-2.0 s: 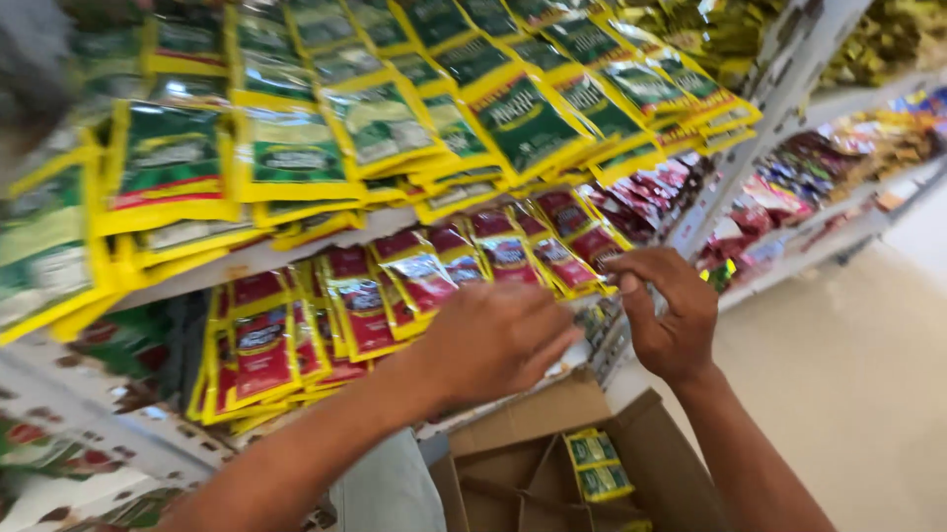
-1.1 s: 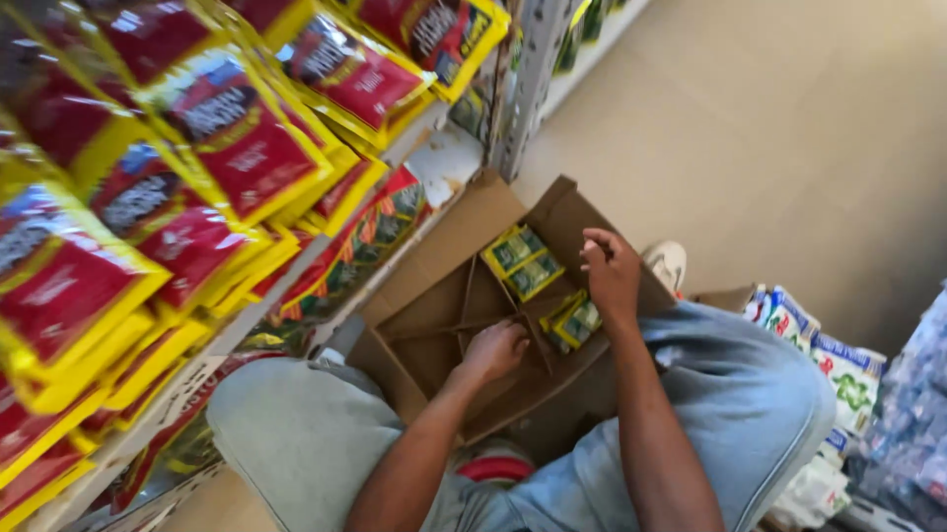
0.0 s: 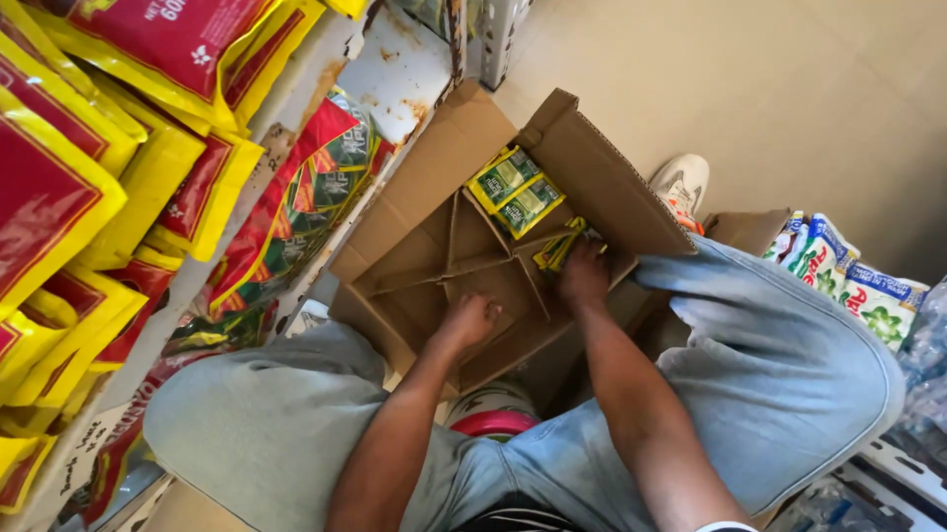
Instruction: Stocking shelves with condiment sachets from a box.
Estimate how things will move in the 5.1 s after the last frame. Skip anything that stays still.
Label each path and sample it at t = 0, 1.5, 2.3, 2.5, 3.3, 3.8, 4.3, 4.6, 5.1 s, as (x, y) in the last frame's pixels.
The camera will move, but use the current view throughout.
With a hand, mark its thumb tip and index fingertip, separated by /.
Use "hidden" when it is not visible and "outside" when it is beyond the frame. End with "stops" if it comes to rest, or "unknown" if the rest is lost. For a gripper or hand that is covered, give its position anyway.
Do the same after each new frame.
green and yellow sachet strip: (564, 247) (476, 252) (442, 261) (431, 269) hidden hidden hidden hidden hidden
left hand: (499, 307)/(493, 303) (483, 263)/(483, 241) (448, 295)/(421, 257) (427, 312)/(388, 269) unknown
right hand: (570, 270)/(584, 235) (539, 218)/(530, 204) (456, 285)/(440, 263) (443, 279)/(428, 251) unknown

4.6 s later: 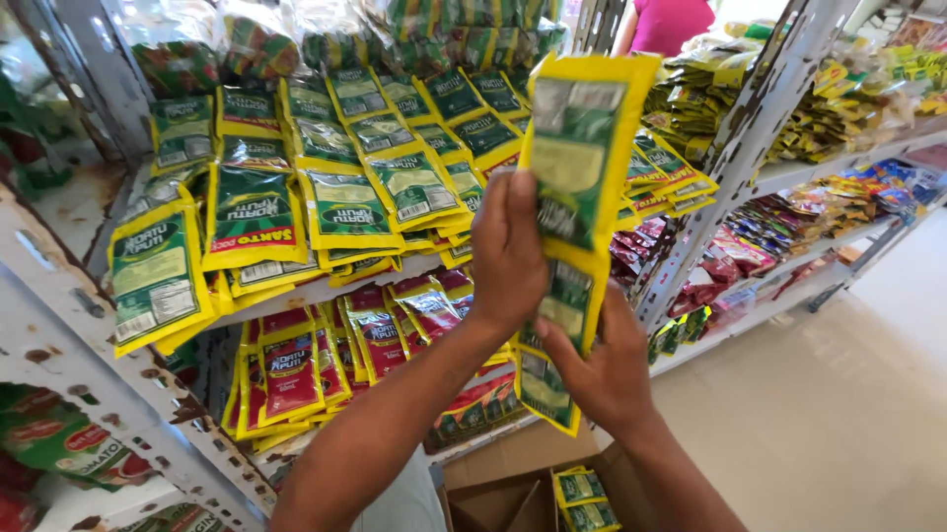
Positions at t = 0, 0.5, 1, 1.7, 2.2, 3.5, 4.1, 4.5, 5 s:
green and yellow sachet strip: (568, 251) (553, 176) (485, 88) (491, 145) (495, 146) hidden hidden hidden hidden
green and yellow sachet strip: (590, 516) (590, 516) (590, 516) (590, 516) (590, 516) (590, 516) (590, 516) (590, 516) (575, 527)
left hand: (522, 177)/(538, 193) (502, 18)/(498, 53) outside/(455, 6) (463, 118)/(441, 103) (470, 120)/(457, 114) (581, 513)/(577, 511) outside/(565, 511) (606, 522)/(600, 508) (584, 530)/(569, 514)
right hand: (543, 318)/(567, 277) (574, 274)/(566, 243) (522, 144)/(533, 117) (556, 191)/(534, 169) (553, 184)/(554, 184) (615, 481)/(615, 477) outside/(625, 529) (631, 528)/(632, 520) (587, 529)/(597, 529)

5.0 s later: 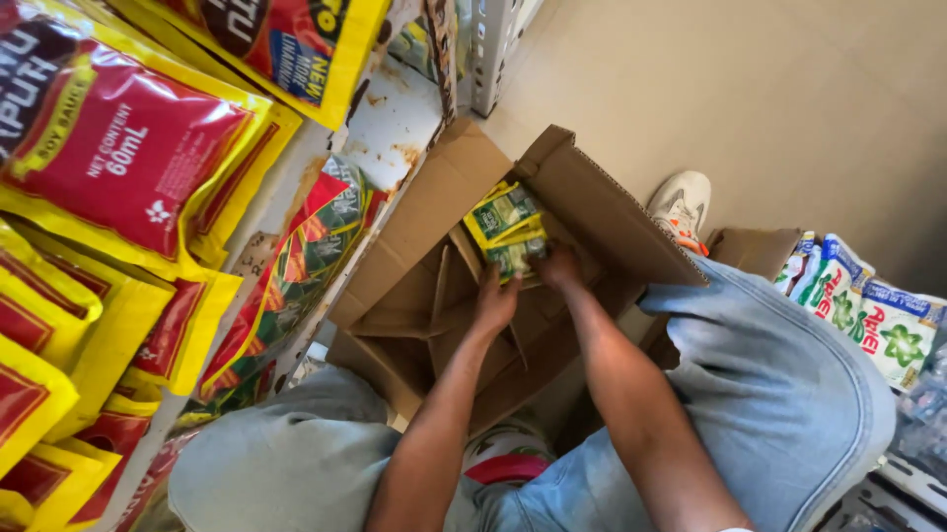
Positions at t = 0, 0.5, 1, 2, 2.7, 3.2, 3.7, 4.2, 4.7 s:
green and yellow sachet strip: (516, 256) (520, 255) (530, 251) (506, 277) (514, 257) (576, 267) (554, 272) (519, 240) (327, 207)
left hand: (519, 273)/(502, 258) (518, 284)/(507, 267) (533, 297)/(477, 245) (508, 313)/(495, 246) (506, 301)/(487, 234) (589, 326)/(557, 274) (562, 326)/(547, 297) (513, 325)/(495, 300) unknown
right hand: (527, 258)/(539, 247) (521, 281)/(527, 265) (537, 253)/(548, 233) (531, 324)/(502, 255) (504, 276)/(494, 242) (636, 247)/(583, 236) (567, 297)/(556, 252) (538, 287)/(517, 235) (379, 366)/(377, 301)

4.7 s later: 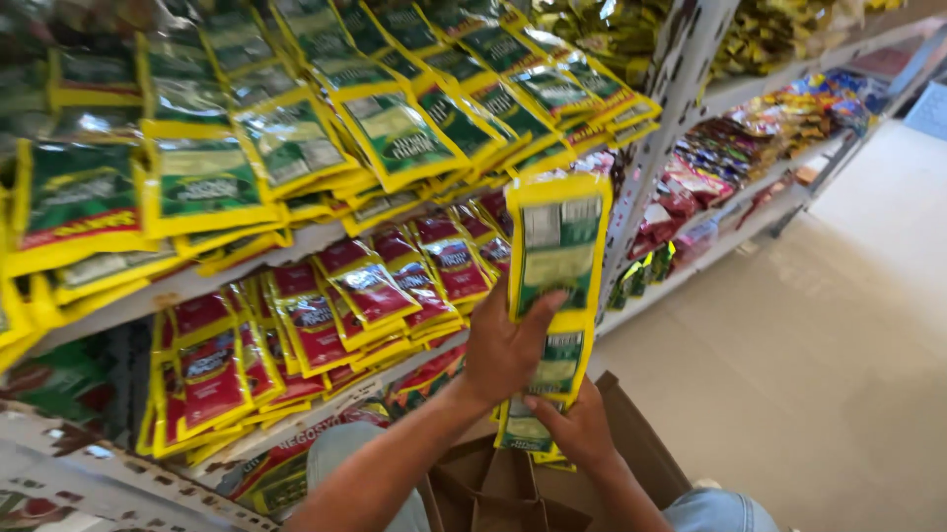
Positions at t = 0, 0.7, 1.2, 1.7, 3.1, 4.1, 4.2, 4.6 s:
green and yellow sachet strip: (552, 318) (455, 108) (447, 57) (432, 80) hidden hidden hidden hidden
left hand: (556, 296)/(552, 271) outside outside (399, 49)/(395, 45) (564, 365)/(572, 348) (522, 495)/(518, 492) (524, 495)/(520, 493) (517, 489)/(514, 485)
right hand: (532, 397)/(540, 369) (500, 184)/(500, 173) (449, 66)/(480, 79) (456, 74)/(472, 80) (617, 296)/(615, 303) (540, 450)/(536, 444) (540, 452)/(536, 449) (551, 450)/(546, 448)

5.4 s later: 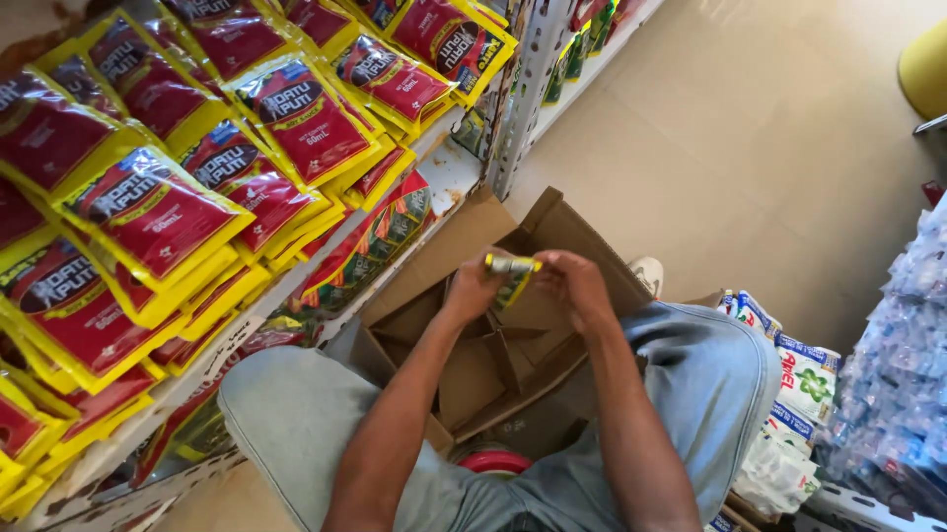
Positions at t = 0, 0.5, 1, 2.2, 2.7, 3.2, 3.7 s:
green and yellow sachet strip: (512, 276) (524, 270) (506, 252) outside outside outside outside
left hand: (507, 274)/(507, 258) (536, 269)/(512, 246) (495, 279)/(485, 266) unknown
right hand: (551, 260)/(537, 260) (523, 286)/(520, 266) (513, 272)/(505, 257) outside unknown

